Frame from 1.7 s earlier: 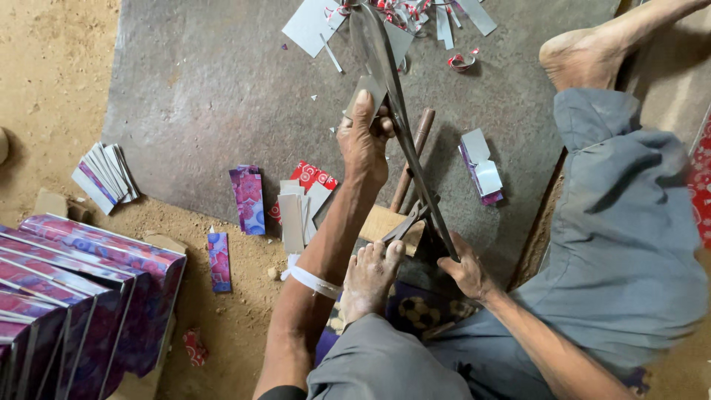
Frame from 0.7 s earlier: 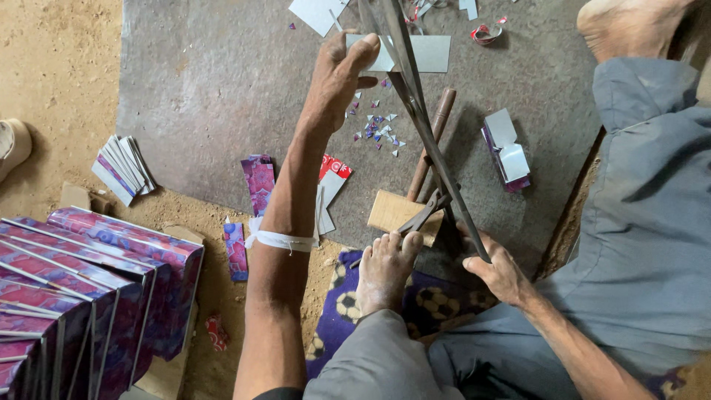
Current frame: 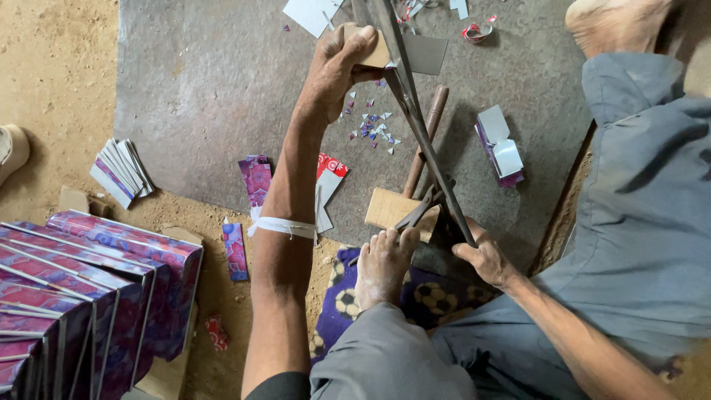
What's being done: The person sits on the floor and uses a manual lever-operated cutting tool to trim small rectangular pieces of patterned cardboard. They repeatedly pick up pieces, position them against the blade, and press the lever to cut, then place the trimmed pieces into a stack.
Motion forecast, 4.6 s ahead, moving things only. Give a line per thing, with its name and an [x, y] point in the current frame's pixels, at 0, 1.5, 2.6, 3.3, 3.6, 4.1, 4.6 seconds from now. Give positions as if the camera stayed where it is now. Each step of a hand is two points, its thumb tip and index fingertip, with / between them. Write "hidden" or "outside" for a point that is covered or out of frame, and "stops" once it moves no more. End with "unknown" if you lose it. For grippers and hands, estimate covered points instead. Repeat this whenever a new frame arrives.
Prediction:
large metal lever shears: [416, 117] [408, 108] [395, 107] [384, 131] [393, 134] [393, 133] [396, 124]
grey cardboard strip: [396, 51] [494, 130] [499, 141] stops
small wooden block: [400, 213] [400, 213] [400, 213] [395, 212] [404, 211] [400, 218] [385, 219]
left hand: [362, 34]/[373, 38] [380, 208]/[378, 204] [380, 251]/[382, 235] [383, 229]/[380, 187] [382, 224]/[395, 193] [379, 228]/[390, 200] [318, 224]/[295, 216]
right hand: [458, 249]/[448, 213] [486, 172]/[501, 147] [428, 192]/[426, 181] [422, 206]/[422, 193] [423, 204]/[426, 191] [420, 203]/[424, 188] [421, 207]/[427, 182]

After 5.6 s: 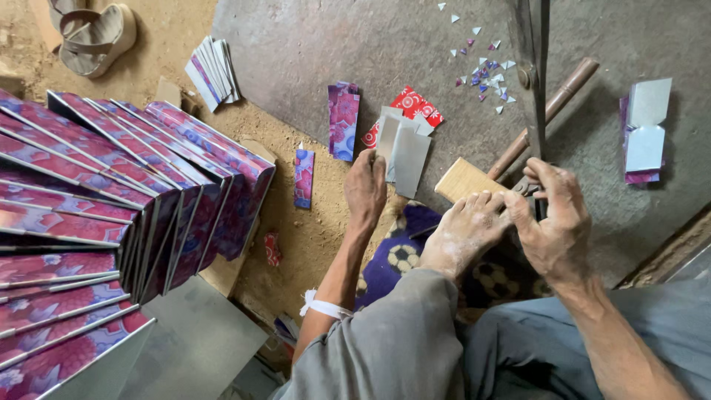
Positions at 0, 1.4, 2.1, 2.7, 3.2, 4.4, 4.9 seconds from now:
grey cardboard strip: [387, 139] [503, 203] [499, 206] [500, 206] [497, 207] [481, 188] [493, 187]
narrow purple-blue patterned strip: [303, 178] [342, 108] [344, 114] [338, 120] stops
left hand: [378, 158]/[376, 155] [361, 125]/[326, 108] [481, 221]/[486, 194] [373, 130]/[350, 121] [379, 129]/[363, 127] [469, 152]/[478, 124] [484, 168]/[485, 127]
right hand: [509, 195]/[531, 163] [499, 211]/[498, 201] [496, 214]/[500, 209] [497, 213]/[499, 210] [493, 214]/[497, 210] [492, 258]/[492, 204] [494, 229]/[497, 195]

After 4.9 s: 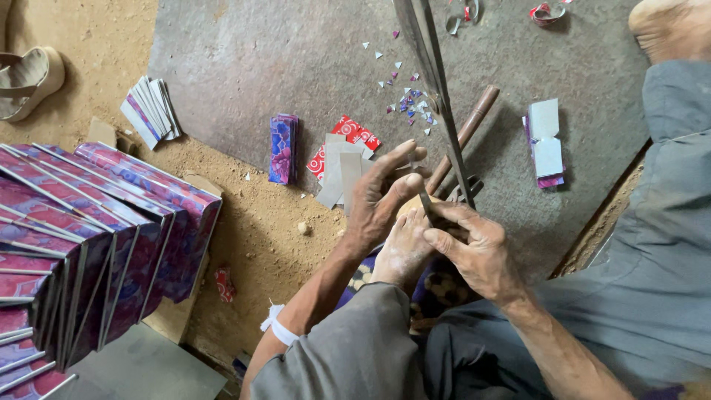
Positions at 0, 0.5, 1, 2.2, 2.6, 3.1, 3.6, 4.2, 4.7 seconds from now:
grey cardboard strip: [424, 200] [452, 198] [427, 95] [424, 45] [423, 44] [423, 43] [421, 34] [429, 49] [433, 49]
left hand: [413, 183]/[410, 147] [426, 193]/[426, 196] [401, 115]/[417, 118] [401, 59]/[418, 64] [401, 58]/[418, 64] [400, 53]/[416, 67] [391, 58]/[408, 59] [397, 40]/[406, 51] [400, 36]/[411, 42]
right hand: [429, 238]/[428, 207] [503, 220]/[482, 190] [512, 212]/[551, 163] [481, 260]/[481, 217] [478, 255]/[477, 211] [478, 248]/[471, 220] [488, 260]/[485, 224] [489, 266]/[487, 234] [483, 259]/[484, 218]

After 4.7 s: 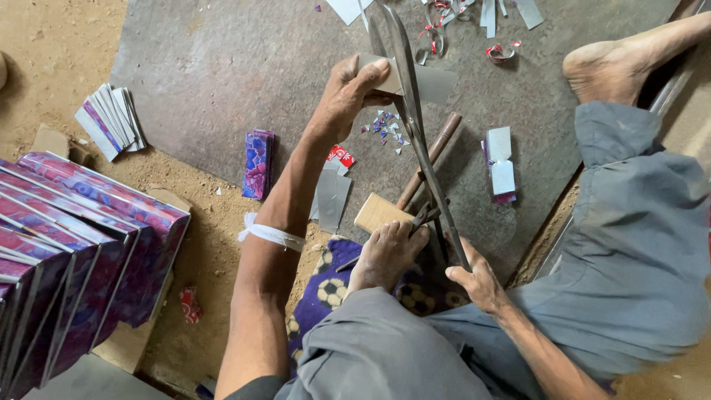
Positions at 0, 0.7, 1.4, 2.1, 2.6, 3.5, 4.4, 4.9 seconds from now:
grey cardboard strip: [407, 79] [396, 75] [471, 196] [438, 257] outside [397, 78] [400, 76] [394, 69]
left hand: [378, 65]/[386, 70] [373, 90]/[382, 86] [455, 221]/[452, 209] [439, 243]/[444, 247] [335, 7]/[357, 16] [384, 83]/[394, 100] [386, 80]/[395, 96] [366, 90]/[381, 86]
right hand: [451, 270]/[451, 231] [444, 261]/[438, 230] [479, 211]/[477, 194] [463, 262]/[444, 240] [433, 241]/[432, 228] [451, 272]/[451, 232] [448, 261]/[440, 233] [451, 267]/[450, 236]

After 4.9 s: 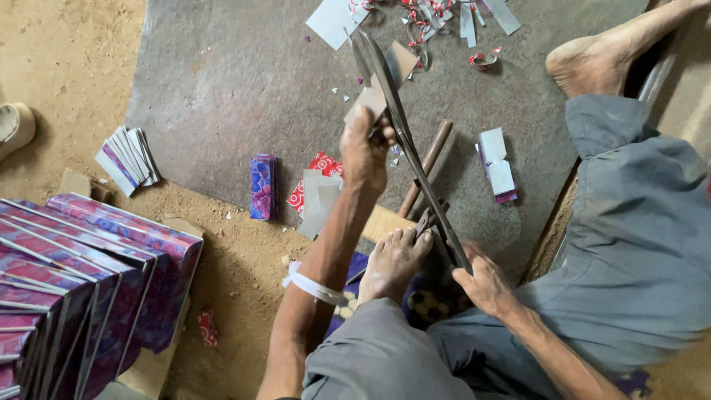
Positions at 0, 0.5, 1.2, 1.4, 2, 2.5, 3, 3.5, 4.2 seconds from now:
grey cardboard strip: [381, 86] [388, 93] [392, 93] [391, 93] [383, 89] [327, 82] [454, 214] [498, 150] [496, 156]
grey cardboard strip: hidden hidden hidden hidden hidden hidden [326, 196] [326, 196] [314, 208]
left hand: [357, 107]/[371, 102] [361, 92]/[371, 96] [364, 85]/[376, 85] [363, 85]/[375, 85] [363, 109]/[372, 104] [294, 113]/[308, 98] [402, 203]/[413, 213] [409, 258]/[425, 237] [305, 207]/[299, 208]
right hand: [459, 270]/[454, 239] [464, 277]/[459, 247] [453, 267]/[444, 231] [453, 267]/[443, 233] [451, 266]/[443, 231] [443, 251]/[453, 216] [458, 242]/[461, 219] [484, 189]/[495, 171] [490, 203]/[509, 186]

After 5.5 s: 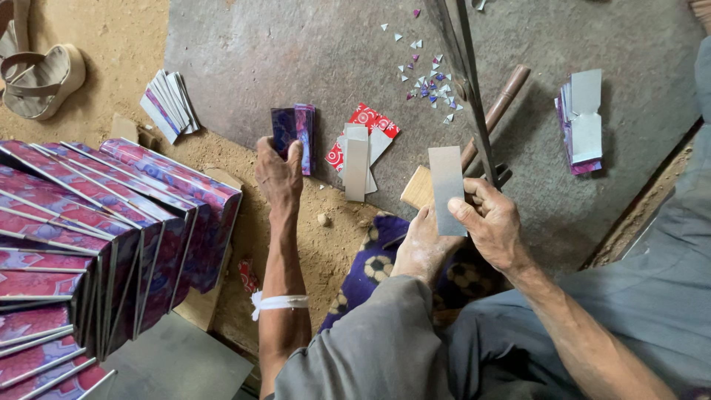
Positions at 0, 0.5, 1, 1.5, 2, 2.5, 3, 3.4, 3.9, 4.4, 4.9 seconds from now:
grey cardboard strip: [448, 190] [442, 174] [452, 177] [442, 169] [437, 169] [439, 188] [468, 175] [473, 224] outside [445, 24] [445, 24]
purple patterned cardboard strips: [284, 132] [420, 166] [418, 160] [442, 212] [436, 161] hidden hidden hidden hidden hidden hidden
left hand: [295, 143]/[279, 145] [410, 161]/[423, 165] [424, 167]/[422, 159] [436, 174]/[439, 179] [433, 172]/[442, 157] [425, 158]/[434, 128] [442, 168]/[441, 134] [479, 217]/[484, 219] outside [429, 31]/[445, 39] [433, 32]/[443, 51]
right hand: [455, 204]/[453, 187] [447, 191]/[448, 169] [451, 191]/[453, 178] [447, 194]/[468, 153] [440, 216]/[458, 181] [456, 253]/[456, 207] [475, 217]/[486, 184] [531, 234]/[504, 203] [492, 218]/[494, 206] [511, 256]/[501, 231] [514, 259]/[506, 231]

